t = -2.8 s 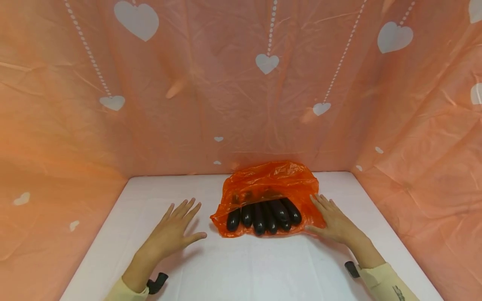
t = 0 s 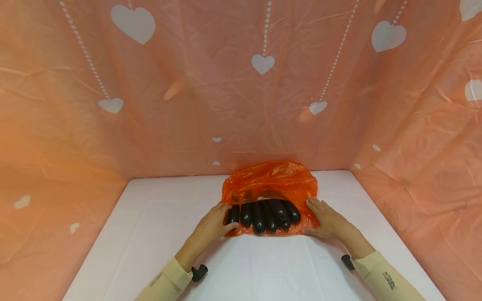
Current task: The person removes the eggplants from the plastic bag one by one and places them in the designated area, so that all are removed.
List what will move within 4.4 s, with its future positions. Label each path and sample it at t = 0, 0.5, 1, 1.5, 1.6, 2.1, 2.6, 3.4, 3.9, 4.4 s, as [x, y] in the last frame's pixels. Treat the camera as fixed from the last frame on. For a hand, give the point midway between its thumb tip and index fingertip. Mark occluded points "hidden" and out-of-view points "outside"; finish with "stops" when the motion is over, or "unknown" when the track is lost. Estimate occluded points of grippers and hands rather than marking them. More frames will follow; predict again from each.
dark purple eggplant: [233, 214] [233, 215] [234, 215] [233, 216] [232, 216] [231, 219] [227, 223] [217, 221] [209, 212] [206, 209]
left hand: [232, 217] [233, 219] [233, 218] [230, 219] [230, 220] [226, 226] [221, 232] [210, 230] [204, 220] [201, 217]

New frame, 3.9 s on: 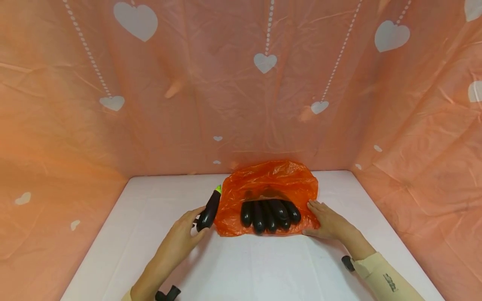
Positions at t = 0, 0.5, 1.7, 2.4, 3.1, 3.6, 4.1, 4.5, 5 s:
left hand: [205, 219] [201, 216] [202, 216] [204, 221] [207, 224] [205, 222] [218, 221] [230, 223] [240, 225]

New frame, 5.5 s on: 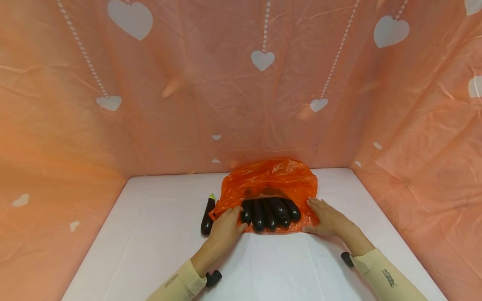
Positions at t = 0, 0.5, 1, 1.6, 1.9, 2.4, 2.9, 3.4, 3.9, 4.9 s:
dark purple eggplant: [247, 211] [247, 211] [247, 210] [245, 212] [242, 214] [238, 216] [235, 219] [231, 220] [223, 217] [206, 206]
left hand: [242, 219] [244, 217] [246, 216] [242, 216] [239, 218] [234, 223] [228, 228] [222, 232] [215, 229] [198, 217]

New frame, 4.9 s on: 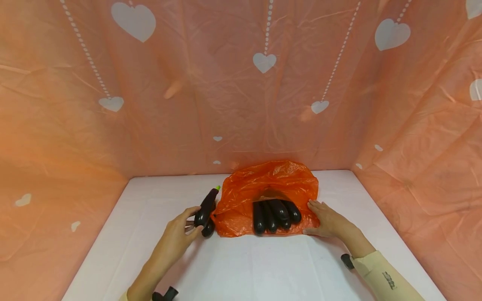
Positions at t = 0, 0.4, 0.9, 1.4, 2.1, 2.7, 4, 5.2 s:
dark purple eggplant: [206, 207] [199, 208] [197, 211] [198, 213] stops
left hand: [199, 218] [193, 217] [190, 220] [190, 223] [191, 225] [192, 222] [237, 227] [254, 224]

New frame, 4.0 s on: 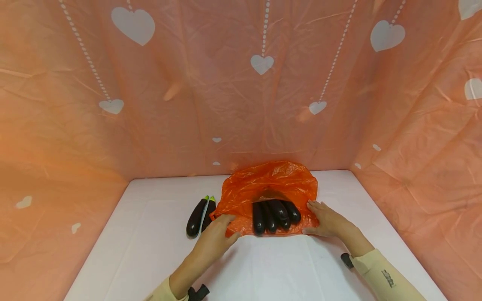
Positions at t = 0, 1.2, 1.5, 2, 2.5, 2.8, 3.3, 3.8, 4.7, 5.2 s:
dark purple eggplant: [258, 218] [258, 218] [258, 218] [259, 216] [258, 217] [256, 217] [251, 220] [246, 223] [238, 227] [235, 225]
left hand: [236, 227] [254, 224] [256, 224] [258, 224] [257, 224] [253, 224] [247, 226] [243, 230] [232, 236] [228, 236]

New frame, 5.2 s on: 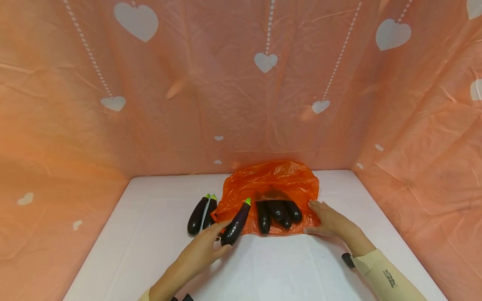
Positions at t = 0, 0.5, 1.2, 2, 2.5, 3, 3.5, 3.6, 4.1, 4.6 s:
dark purple eggplant: [236, 224] [223, 216] [206, 211] [191, 209] [183, 210] [185, 214] stops
left hand: [229, 235] [215, 227] [199, 220] [185, 217] [178, 217] [180, 222] [181, 222] [181, 222] [181, 218] [192, 218]

